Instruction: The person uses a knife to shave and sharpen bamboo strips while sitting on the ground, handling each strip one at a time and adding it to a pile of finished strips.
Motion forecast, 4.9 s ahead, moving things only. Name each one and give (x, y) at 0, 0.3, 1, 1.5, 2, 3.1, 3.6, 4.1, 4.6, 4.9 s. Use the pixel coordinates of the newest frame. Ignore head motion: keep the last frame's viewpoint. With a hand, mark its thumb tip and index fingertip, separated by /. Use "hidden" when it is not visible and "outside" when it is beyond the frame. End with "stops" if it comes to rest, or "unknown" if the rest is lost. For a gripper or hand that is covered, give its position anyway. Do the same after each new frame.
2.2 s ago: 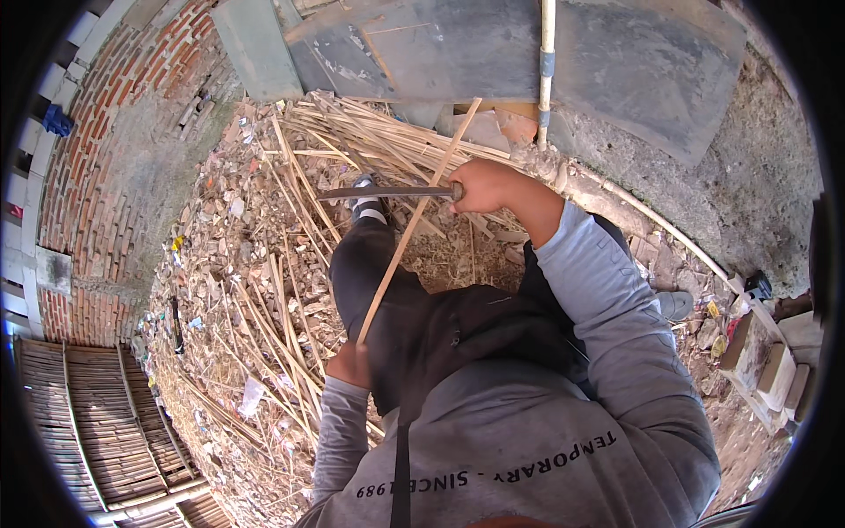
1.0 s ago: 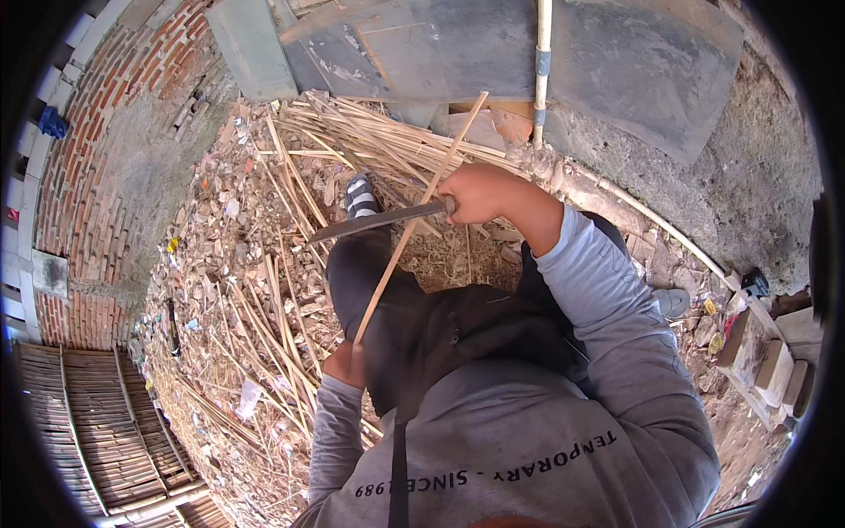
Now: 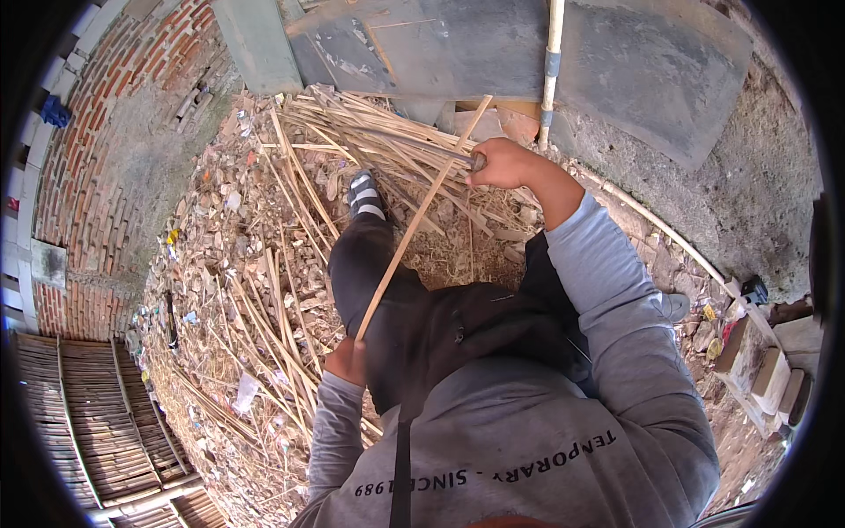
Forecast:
long knife with wooden handle: (425, 147) (391, 214) (394, 151) (392, 204) (379, 237) (385, 237) (408, 179) (404, 171) (411, 171) (388, 211)
thin bamboo strip: (419, 216) (418, 210) (391, 198) (395, 213) (400, 207) (407, 217) stops
right hand: (467, 188)/(475, 171) (463, 217)/(457, 193) (459, 180)/(467, 160) (457, 215)/(463, 195) (449, 235)/(448, 216) (462, 228)/(454, 212) (467, 211)/(464, 188) (472, 209)/(470, 189) (470, 199)/(466, 181) (465, 221)/(459, 202)

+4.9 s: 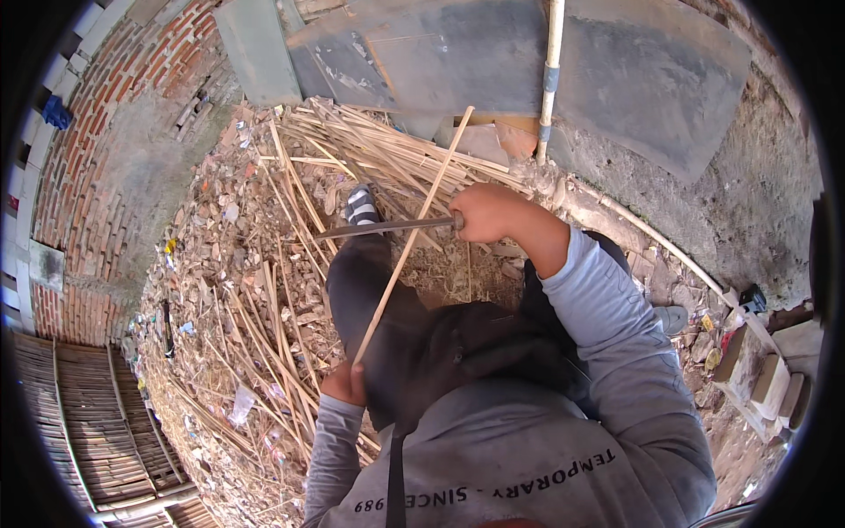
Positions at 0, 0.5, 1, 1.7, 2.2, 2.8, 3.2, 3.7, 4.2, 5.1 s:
long knife with wooden handle: (389, 226) (388, 236) (393, 221) (388, 216) (381, 238) (412, 182) (385, 218) (409, 184) (397, 197) (380, 224)
thin bamboo strip: (413, 235) (414, 240) (412, 236) (406, 234) (404, 234) (412, 238) (411, 230) (413, 236) (408, 226) (396, 225)
right hand: (467, 238)/(461, 217) (464, 241)/(459, 219) (465, 230)/(460, 207) (457, 241)/(455, 222) (457, 240)/(452, 220) (467, 222)/(467, 207) (464, 228)/(461, 216) (468, 216)/(470, 204) (461, 232)/(462, 217) (452, 237)/(451, 217)

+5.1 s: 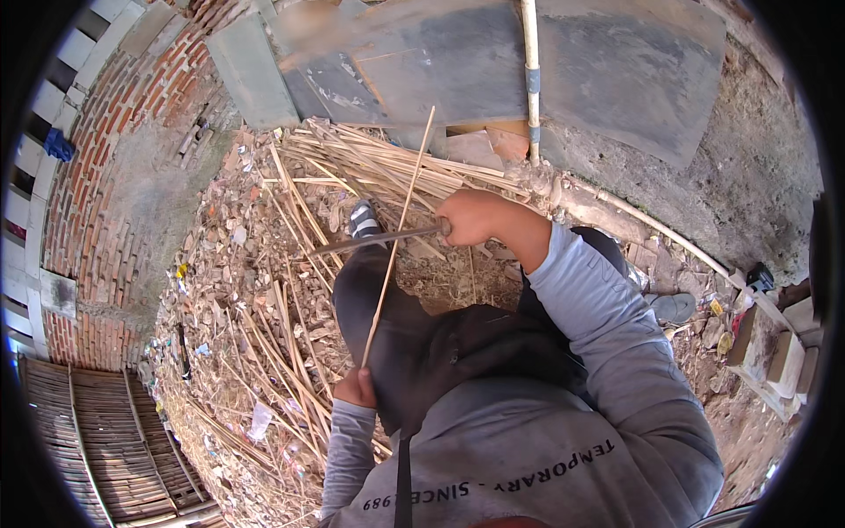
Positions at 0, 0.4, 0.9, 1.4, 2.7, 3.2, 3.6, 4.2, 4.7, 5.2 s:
long knife with wooden handle: (380, 238) (396, 178) (383, 223) (389, 221) (393, 231) (378, 250) (383, 239) (375, 257) (390, 230) (408, 190)
thin bamboo strip: (397, 238) (400, 237) (388, 251) (386, 253) (408, 256) (398, 255) (404, 254) stops
left hand: (364, 368)/(366, 374) (364, 366)/(366, 372) (367, 386)/(366, 388) (367, 382)/(362, 383) (374, 378)/(365, 375) (368, 376)/(365, 379) stops
right hand: (449, 245)/(448, 226) (454, 212)/(458, 191) (453, 234)/(448, 213) (458, 232)/(453, 210) (457, 239)/(452, 222) (449, 244)/(446, 229) (449, 242)/(448, 227) (446, 253)/(446, 236) (457, 242)/(451, 232) (458, 210)/(457, 200)

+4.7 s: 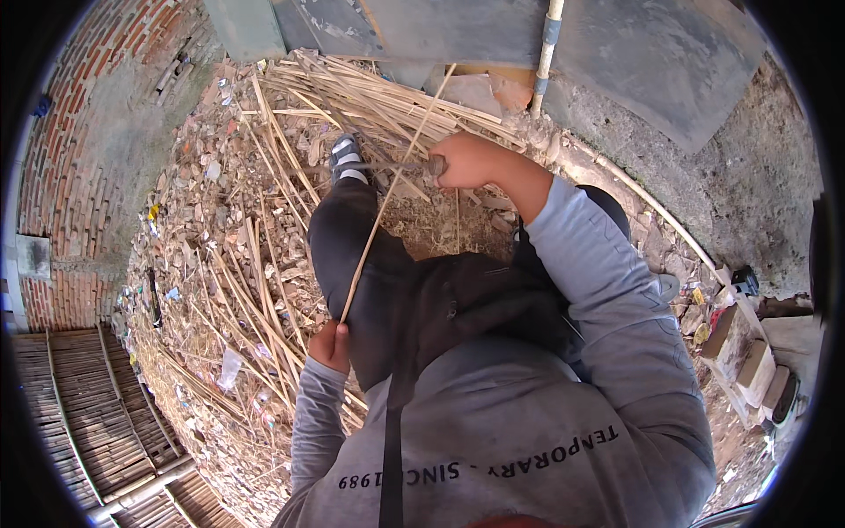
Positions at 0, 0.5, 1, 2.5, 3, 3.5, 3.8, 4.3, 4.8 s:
long knife with wooden handle: (374, 165) (397, 123) (360, 152) (363, 174) (399, 132) (371, 149) (396, 121) stops
right hand: (446, 183)/(440, 173) (451, 150)/(450, 139) (437, 173)/(431, 165) (450, 180)/(441, 166) (460, 158)/(454, 147) (448, 164)/(440, 155) (460, 155)/(454, 146) stops

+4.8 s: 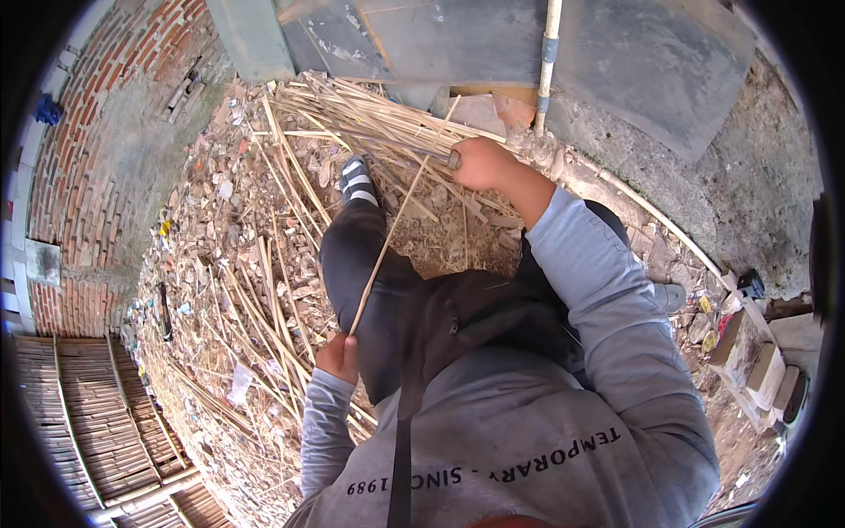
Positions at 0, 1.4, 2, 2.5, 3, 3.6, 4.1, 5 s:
long knife with wooden handle: (401, 147) (368, 178) (370, 190) (380, 178) (405, 137) (408, 131) (374, 180) (372, 184)
thin bamboo strip: (399, 215) (387, 202) (395, 205) (401, 207) (403, 207) (405, 212) (392, 216) (392, 213)
left hand: (352, 337)/(350, 344) (352, 336)/(351, 342) (354, 337)/(351, 343) (355, 339)/(352, 339) (355, 338)/(352, 338) (352, 338)/(350, 340) (344, 354)/(349, 366) (345, 349)/(346, 354)
right hand: (461, 172)/(457, 163) (447, 196)/(442, 183) (450, 189)/(446, 180) (461, 186)/(453, 180) (468, 169)/(462, 159) (471, 159)/(463, 148) (459, 180)/(452, 167) (458, 189)/(448, 179)

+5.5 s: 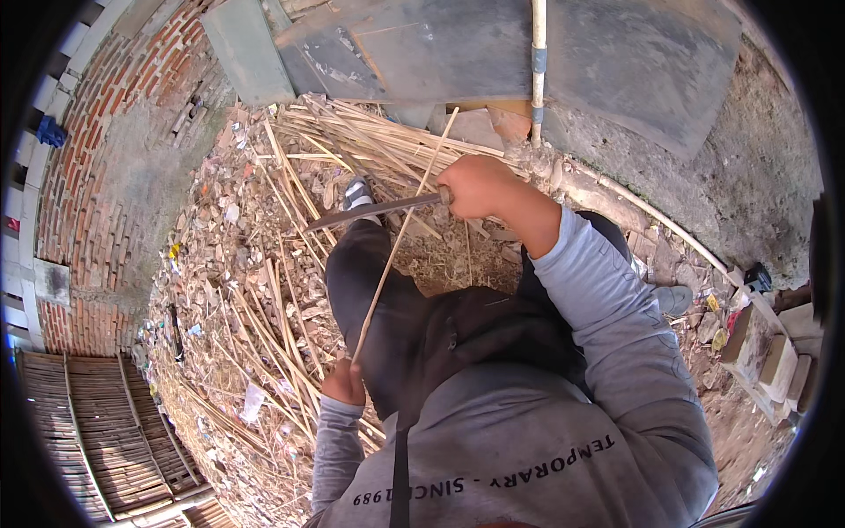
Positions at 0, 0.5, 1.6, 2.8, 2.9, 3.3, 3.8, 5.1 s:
long knife with wooden handle: (379, 207) (408, 150) (409, 146) (381, 215) (404, 157) (378, 211) (376, 223) (377, 226)
right hand: (461, 197)/(452, 189) (470, 182)/(463, 176) (467, 173)/(462, 163) (461, 209)/(454, 199) (468, 185)/(462, 177) (449, 214)/(444, 195) (447, 226)/(446, 209) (456, 222)/(450, 210)

